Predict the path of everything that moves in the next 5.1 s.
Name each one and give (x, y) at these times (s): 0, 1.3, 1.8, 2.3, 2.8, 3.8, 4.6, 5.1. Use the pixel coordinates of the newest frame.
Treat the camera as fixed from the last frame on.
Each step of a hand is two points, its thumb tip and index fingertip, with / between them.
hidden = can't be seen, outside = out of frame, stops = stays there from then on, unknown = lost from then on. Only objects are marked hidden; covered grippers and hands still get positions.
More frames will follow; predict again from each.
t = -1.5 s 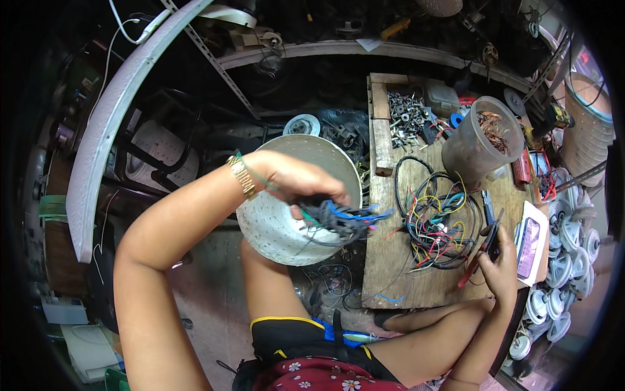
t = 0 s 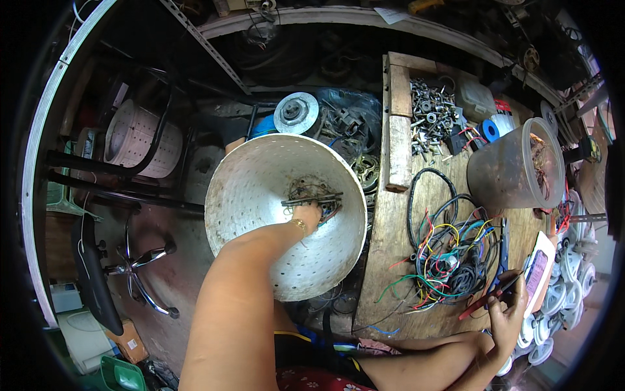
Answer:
red-handled utility knife: (491, 296) (500, 304) (512, 284) (536, 307) (533, 302) (531, 301) (537, 309) (540, 312)
red, green and white wire bundle: hidden (457, 292) (462, 258) (438, 257) stops
reddish flat cable: hidden (497, 292) (513, 262) (524, 284) (521, 281) (519, 279) (531, 284) (529, 289)
yellow-green wire bunch: hidden hidden hidden hidden hidden (372, 249) (433, 230) (433, 230)
left hand: (314, 224)/(315, 212) (461, 293)/(464, 290) (477, 254)/(477, 243) (284, 210)/(281, 214) (296, 187)/(294, 183) (425, 227)/(411, 239) (388, 224)/(382, 233) (333, 236)/(327, 247)
right hand: (493, 301)/(504, 282) (506, 281)/(506, 259) (515, 258)/(514, 255) (547, 291)/(546, 286) (543, 285)/(540, 284) (539, 280)/(539, 273) (552, 291)/(547, 289) (552, 295)/(548, 292)

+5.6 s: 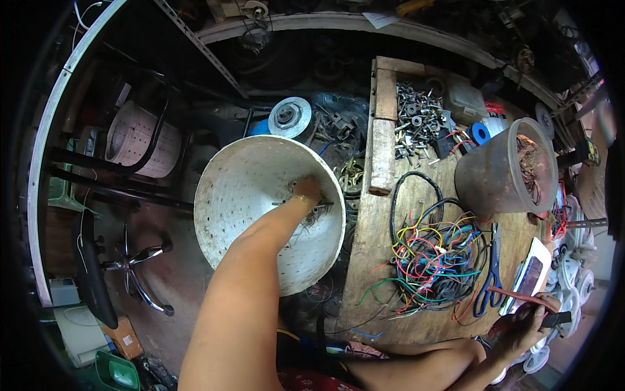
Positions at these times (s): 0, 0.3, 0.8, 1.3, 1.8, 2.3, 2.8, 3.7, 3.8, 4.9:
red-handled utility knife: (532, 322) (529, 322) (529, 323) (528, 320) (520, 317) (504, 306) (430, 360) (467, 354) (451, 360) (420, 375)
reddish flat cable: (520, 296) (518, 297) (520, 296) (516, 294) (512, 287) (484, 276) (476, 294) stops
short blue wire: hidden hidden hidden hidden (315, 225) (294, 359) (378, 358) (430, 350) (423, 357) (388, 359)
short yellow wire: hidden hidden hidden hidden (317, 209) (306, 354) (381, 337) hidden hidden hidden
left hand: (315, 190)/(315, 184) (319, 197)/(319, 191) (321, 187)/(318, 188) (305, 236)/(300, 229) (317, 223)/(311, 228) (307, 361)/(303, 356) (380, 353)/(379, 353) (405, 365)/(414, 360) (387, 366)/(403, 365) (376, 364)/(379, 362)
right hand: (542, 307)/(537, 307) (540, 308)/(537, 305) (543, 305)/(539, 303) (538, 305)/(535, 300) (534, 294)/(533, 290) (513, 278)/(519, 269) (396, 359)/(401, 353) (464, 341)/(454, 342) (450, 341)/(442, 347) (392, 371)/(393, 356)

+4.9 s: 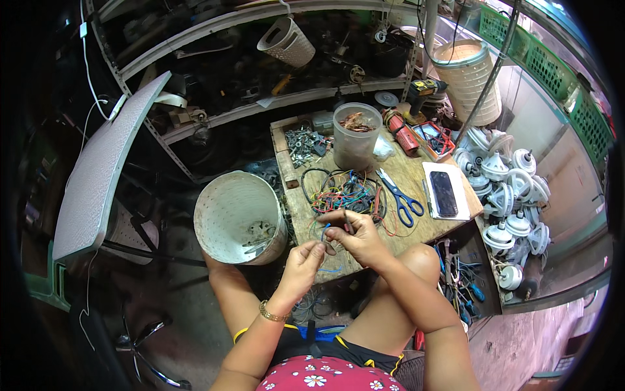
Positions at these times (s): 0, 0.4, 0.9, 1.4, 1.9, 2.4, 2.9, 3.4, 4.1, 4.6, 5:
red-handled utility knife: (352, 232) (354, 233) (361, 226) (347, 227) (348, 236) (465, 215) (472, 218) (473, 212) (324, 266) (329, 265) (331, 267)
short blue wire: (324, 233) (319, 239) (321, 239) (314, 227) (319, 237) (308, 243) (314, 247) (318, 251) (313, 237) (322, 240) (323, 242)
smartphone: (443, 194) (443, 194) (443, 194) (443, 194) (443, 194) (439, 192) (457, 199) stops
left hand: (324, 245)/(332, 253) (307, 247)/(308, 244) (309, 255)/(312, 256) (300, 249)/(306, 250) (303, 253)/(304, 255) (290, 261)/(292, 266) (297, 262)/(298, 267) (304, 266)/(305, 270) (301, 256)/(305, 257) (308, 257)/(310, 262) (307, 264)/(307, 270)
right hand: (326, 229)/(321, 223) (331, 223)/(333, 229) (336, 216)/(339, 215) (329, 225)/(328, 219) (334, 212)/(330, 220) (434, 199)/(456, 190) (451, 207)/(471, 200) (455, 194)/(473, 192) (312, 261)/(310, 250) (319, 261)/(317, 252) (320, 264)/(316, 259)

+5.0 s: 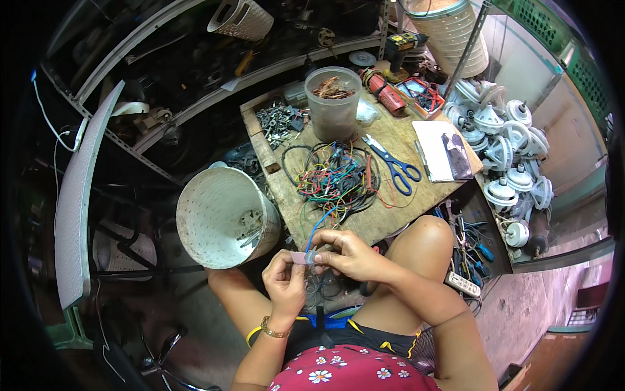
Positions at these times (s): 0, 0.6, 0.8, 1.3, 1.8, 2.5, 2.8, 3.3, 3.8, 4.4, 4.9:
red-handled utility knife: (327, 260) (320, 261) (319, 262) (327, 259) (329, 256) (327, 256) (331, 258) (331, 257) (336, 246) (375, 202) (333, 258)
short blue wire: (313, 233) (303, 236) (302, 237) (305, 244) (309, 248) (309, 246) (308, 246) (308, 250) (308, 255) (305, 275) (303, 265)
left hand: (301, 259)/(302, 266) (297, 263)/(296, 267) (296, 265)/(295, 269) (300, 271)/(297, 278) (303, 272)/(298, 281) (306, 264)/(312, 265) (304, 269)/(301, 281) (303, 273)/(299, 283) (302, 278)/(298, 289) (298, 304)/(293, 311) (302, 269)/(299, 268)
right hand: (314, 258)/(309, 253) (309, 259)/(302, 255) (306, 261)/(300, 256) (312, 258)/(304, 255) (315, 252)/(308, 249) (312, 254)/(308, 251) (313, 253)/(308, 254) (315, 252)/(309, 250) (322, 241)/(314, 237) (356, 193)/(354, 178) (313, 268)/(318, 257)

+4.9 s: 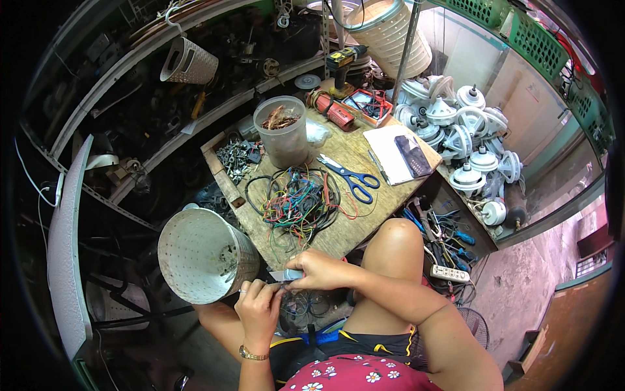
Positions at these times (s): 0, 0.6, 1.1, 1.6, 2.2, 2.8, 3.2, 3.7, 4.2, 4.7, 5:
red-handled utility knife: (307, 276) (306, 274) (307, 278) (304, 277) (307, 271) (318, 268) (304, 270) (308, 269) (307, 276) (306, 270) (315, 250)
bare copper strand: hidden hidden hidden hidden hidden (257, 276) (271, 280) (275, 277) (279, 287) (278, 277) (267, 256)
left hand: (280, 290)/(277, 289) (270, 288)/(267, 288) (274, 287)/(271, 288) (273, 288)/(271, 289) (273, 286)/(269, 289) (249, 285)/(246, 286) (267, 283)/(263, 283) (271, 279)/(273, 272) (270, 285)/(280, 281) (279, 281)/(275, 283) (266, 257)/(266, 259)
right hand: (290, 287)/(294, 277) (282, 286)/(286, 279) (288, 291)/(289, 281) (283, 287)/(285, 283) (283, 268)/(283, 269) (291, 277)/(291, 270) (289, 281)/(286, 270) (282, 277)/(282, 274) (284, 285)/(282, 278) (283, 277)/(284, 274) (291, 250)/(294, 247)

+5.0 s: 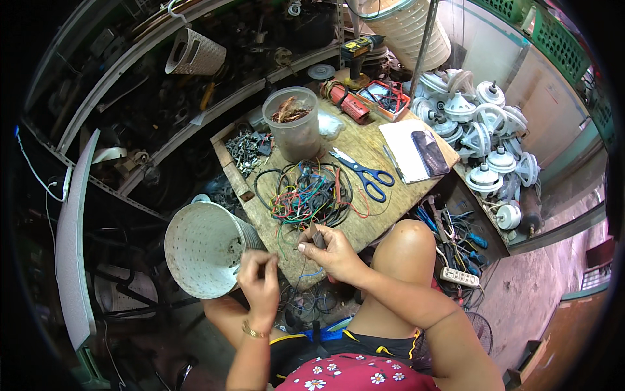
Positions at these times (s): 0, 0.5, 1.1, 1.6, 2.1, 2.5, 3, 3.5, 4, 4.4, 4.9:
red-handled utility knife: (323, 250) (348, 218) (376, 194) (350, 210) (342, 223) (342, 213) (315, 263) (307, 270) stops
bare copper strand: (272, 256) (288, 106) (287, 107) hidden hidden hidden hidden hidden hidden hidden hidden
short yellow wire: hidden hidden hidden (322, 220) (321, 254) (310, 250) (290, 245) (297, 248) (296, 250) (294, 255) (292, 265)
left hand: (272, 256)/(272, 257) (278, 122)/(274, 104) (316, 217)/(308, 216) (322, 226)/(320, 222) (308, 268)/(314, 263) (298, 274)/(300, 274) (283, 270)/(285, 271) (287, 273)/(288, 275) (288, 280)/(287, 283) (288, 287)/(287, 288) (287, 295)/(287, 296)
right hand: (299, 249)/(302, 246) (349, 205)/(342, 201) (371, 183)/(369, 170) (328, 216)/(327, 211) (325, 228)/(325, 227) (321, 218)/(323, 216) (297, 260)/(296, 256) (293, 269)/(291, 265) stops

